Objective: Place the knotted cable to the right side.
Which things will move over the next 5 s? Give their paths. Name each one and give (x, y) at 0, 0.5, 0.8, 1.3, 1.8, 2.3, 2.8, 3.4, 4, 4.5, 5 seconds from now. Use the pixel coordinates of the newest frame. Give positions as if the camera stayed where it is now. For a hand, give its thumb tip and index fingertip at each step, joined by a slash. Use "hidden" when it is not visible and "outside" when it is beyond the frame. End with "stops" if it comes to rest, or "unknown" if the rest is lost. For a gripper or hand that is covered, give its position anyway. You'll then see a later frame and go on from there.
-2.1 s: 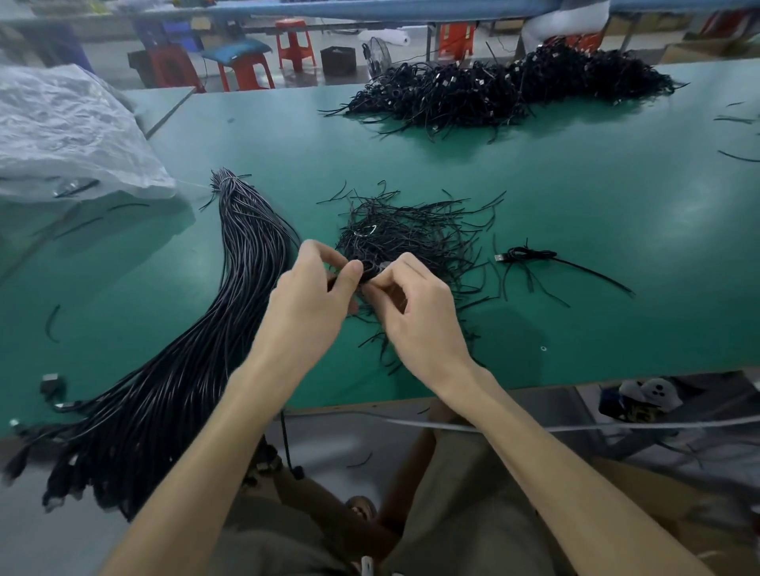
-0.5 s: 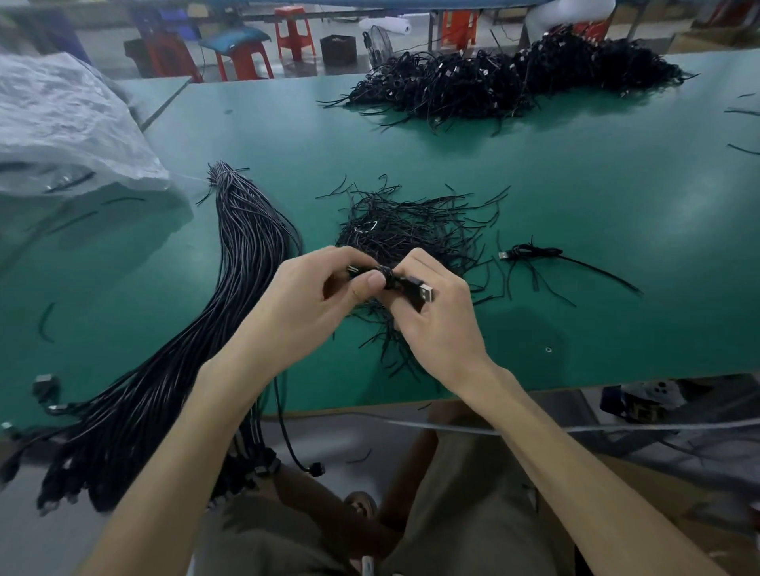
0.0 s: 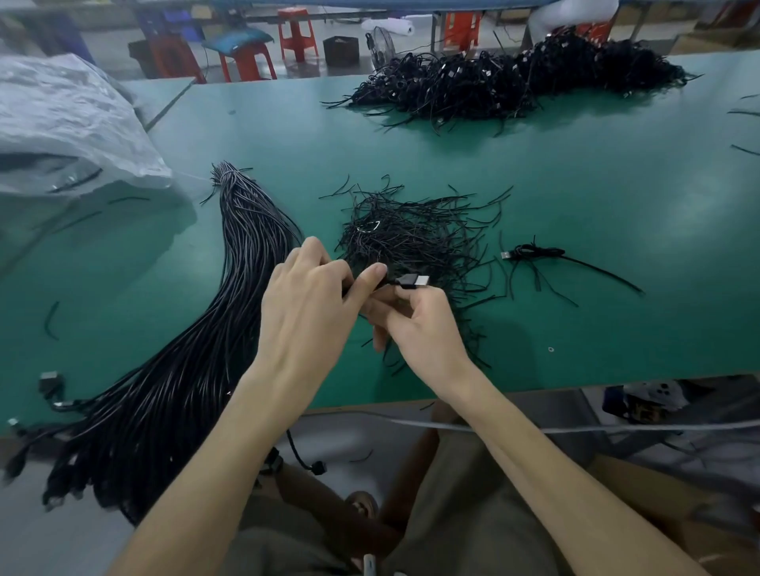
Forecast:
black USB cable: (386, 283) (364, 310) (380, 284) (479, 257) (523, 256) (534, 266) stops
black USB cable: hidden hidden hidden hidden (282, 346) (399, 315) (393, 258) (397, 267) (399, 259) (372, 327) (408, 347)
left hand: (378, 263)/(345, 298) (365, 278)/(348, 336) (382, 287)/(375, 316) (377, 298)/(383, 301) (283, 310)/(264, 319) (407, 316)/(400, 333) (307, 263)/(331, 228) (262, 240)/(305, 247) (332, 243)/(339, 313) (322, 232)/(341, 269) (420, 357)/(414, 386)
right hand: (366, 297)/(363, 316) (383, 311)/(386, 319) (392, 300)/(390, 300) (478, 238)/(464, 256) (523, 264)/(538, 248) (391, 272)/(374, 257) (468, 267)/(446, 252) (507, 279)/(480, 271) (474, 270)/(459, 251) (393, 306)/(370, 341) (397, 279)/(447, 325)

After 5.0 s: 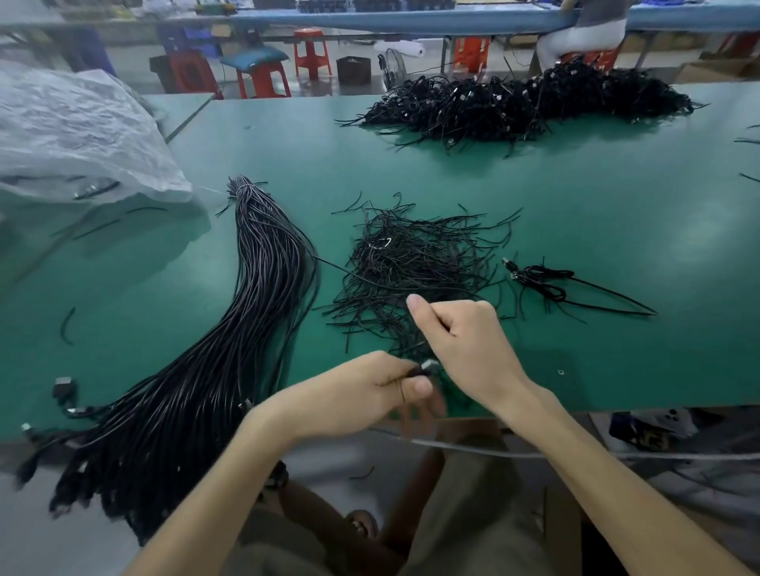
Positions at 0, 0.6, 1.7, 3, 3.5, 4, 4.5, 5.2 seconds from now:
black USB cable: (420, 366) (393, 323) (388, 338) (343, 317) (361, 331) (374, 330) (380, 337) (384, 350)
left hand: (432, 377)/(424, 405) (381, 284)/(423, 271) (393, 344)/(416, 354) (295, 271)/(300, 311) (310, 284)/(314, 321) (350, 291)/(363, 320) (378, 343)/(380, 345) (382, 338)/(368, 374)
right hand: (411, 298)/(460, 345) (404, 275)/(417, 348) (398, 256)/(431, 315) (357, 335)/(398, 357) (348, 357)/(351, 305) (361, 341)/(362, 320) (381, 345)/(381, 328) (388, 353)/(394, 356)

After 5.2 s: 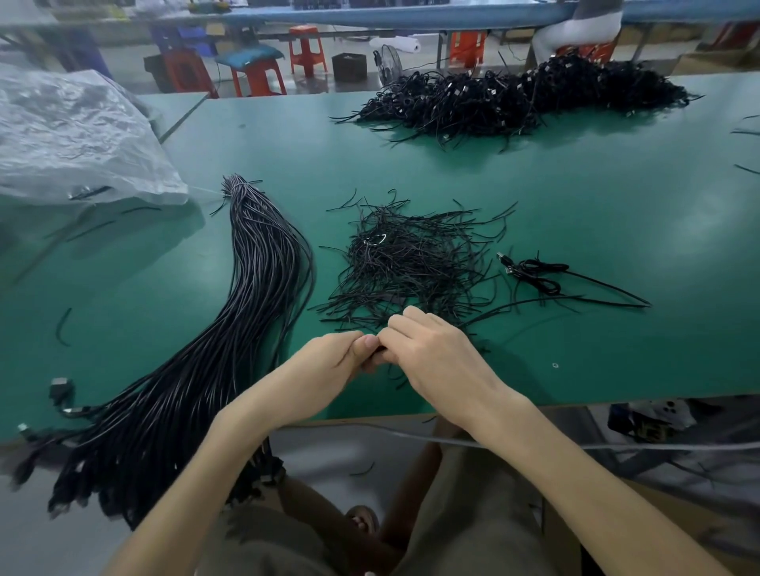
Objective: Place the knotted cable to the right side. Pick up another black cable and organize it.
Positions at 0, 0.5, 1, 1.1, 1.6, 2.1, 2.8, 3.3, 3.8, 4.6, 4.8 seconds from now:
black USB cable: (378, 347) (376, 354) (340, 314) (342, 314) (341, 301) (342, 304) (345, 306) (349, 313) (364, 324) (345, 324) (328, 320)
black twist tie: hidden hidden hidden hidden (425, 284) (437, 273) (373, 318) (360, 336) (348, 341) (341, 334) (325, 326)
left hand: (375, 334)/(362, 371) (375, 341)/(386, 380) (335, 301)/(340, 331) (339, 302)/(341, 338) (344, 303)/(331, 346) (344, 305)/(327, 344) (346, 300)/(335, 341) (344, 312)/(332, 346) (355, 326)/(359, 361) (337, 310)/(328, 353) (320, 306)/(309, 348)
right hand: (382, 350)/(388, 352) (416, 337)/(387, 337) (425, 289)/(434, 280) (422, 283)/(432, 276) (428, 279)/(432, 283) (439, 271)/(445, 273) (375, 316)/(383, 323) (358, 341)/(368, 338) (341, 353)/(331, 325) (347, 333)/(364, 334) (334, 321)/(340, 326)

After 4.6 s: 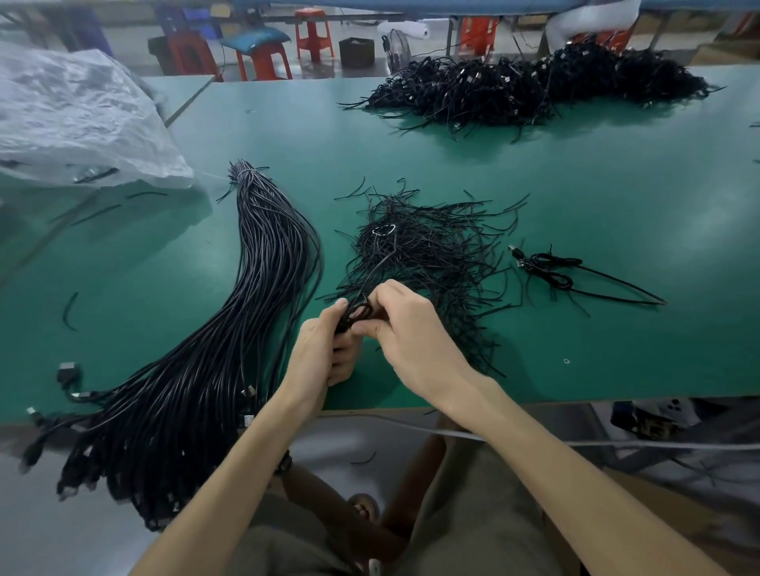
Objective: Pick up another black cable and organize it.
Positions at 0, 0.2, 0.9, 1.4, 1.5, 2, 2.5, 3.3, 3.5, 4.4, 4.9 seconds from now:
black USB cable: (355, 315) (336, 311) (376, 318) (402, 312) (405, 288) (405, 301) (407, 308) (420, 307) (416, 311) (423, 319) (427, 289)
black twist tie: (350, 325) (334, 316) (385, 300) hidden hidden hidden hidden hidden hidden hidden hidden
left hand: (346, 301)/(337, 345) (329, 297)/(318, 339) (361, 305)/(364, 259) (385, 304)/(383, 281) (386, 287)/(372, 287) (389, 300)/(386, 304) (395, 323)/(389, 309) (387, 299)/(415, 268) (399, 327)/(418, 281) (388, 326)/(414, 269) (415, 298)/(387, 308)
right hand: (356, 325)/(374, 326) (343, 311)/(350, 317) (402, 287)/(400, 296) (411, 297)/(413, 308) (407, 294)/(412, 303) (404, 312)/(409, 326) (415, 309)/(413, 318) (431, 307)/(430, 312) (429, 309)/(430, 316) (429, 320)/(429, 312) (435, 304)/(430, 302)

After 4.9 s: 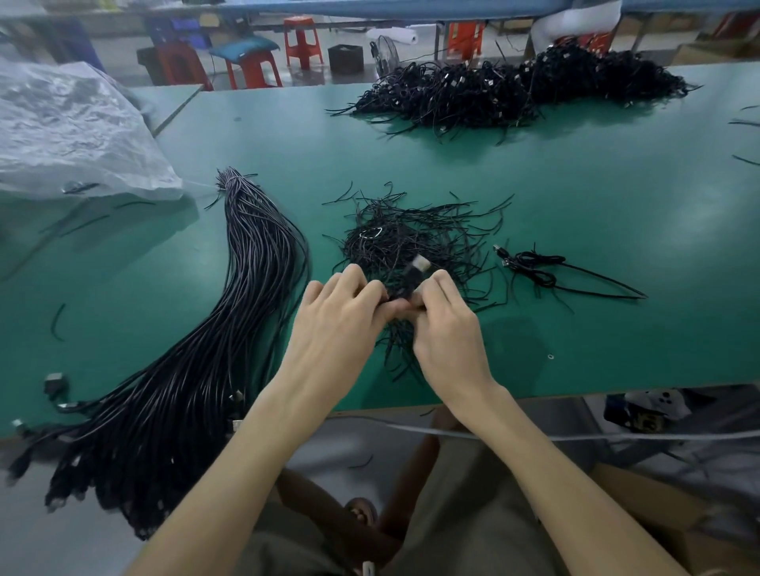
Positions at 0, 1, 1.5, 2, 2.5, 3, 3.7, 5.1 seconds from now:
black USB cable: (401, 289) (451, 233) (480, 239) (510, 264) (520, 307) stops
black USB cable: hidden hidden (290, 307) (326, 299) (388, 292) (388, 271) (352, 327) (361, 318)
left hand: (397, 299)/(370, 309) (324, 296)/(319, 293) (287, 307)/(270, 310) (329, 297)/(323, 314) (409, 308)/(406, 322) (307, 277)/(330, 260) (286, 240)/(305, 266) (384, 305)/(412, 362)
right hand: (418, 304)/(413, 302) (456, 225)/(454, 225) (479, 239)/(483, 233) (515, 272)/(522, 262) (413, 311)/(400, 259) (479, 285)/(453, 273) (377, 343)/(376, 362) (379, 285)/(393, 347)

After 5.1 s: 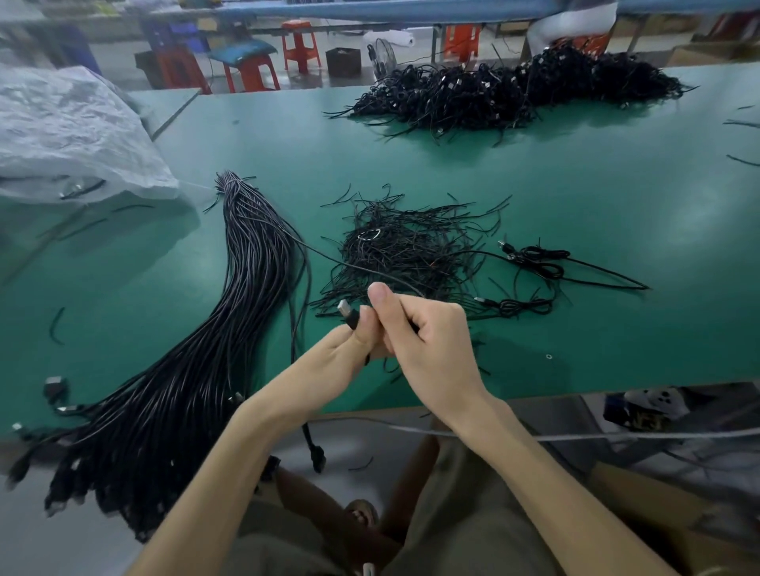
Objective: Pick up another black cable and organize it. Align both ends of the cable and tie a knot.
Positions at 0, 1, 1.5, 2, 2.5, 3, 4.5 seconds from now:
black USB cable: (360, 319) (361, 334) (304, 313) (342, 321) (319, 305) (331, 314) (337, 345)
left hand: (383, 306)/(411, 363) (384, 330)/(410, 352) (257, 239)/(275, 244) (351, 276)/(399, 312) (306, 266)/(321, 260) (323, 266)/(339, 290) (366, 355)/(383, 373)
right hand: (378, 286)/(392, 348) (375, 272)/(367, 324) (376, 283)/(371, 293) (366, 272)/(360, 261) (352, 303)/(366, 276) (331, 335)/(335, 296) (341, 379)/(340, 330)

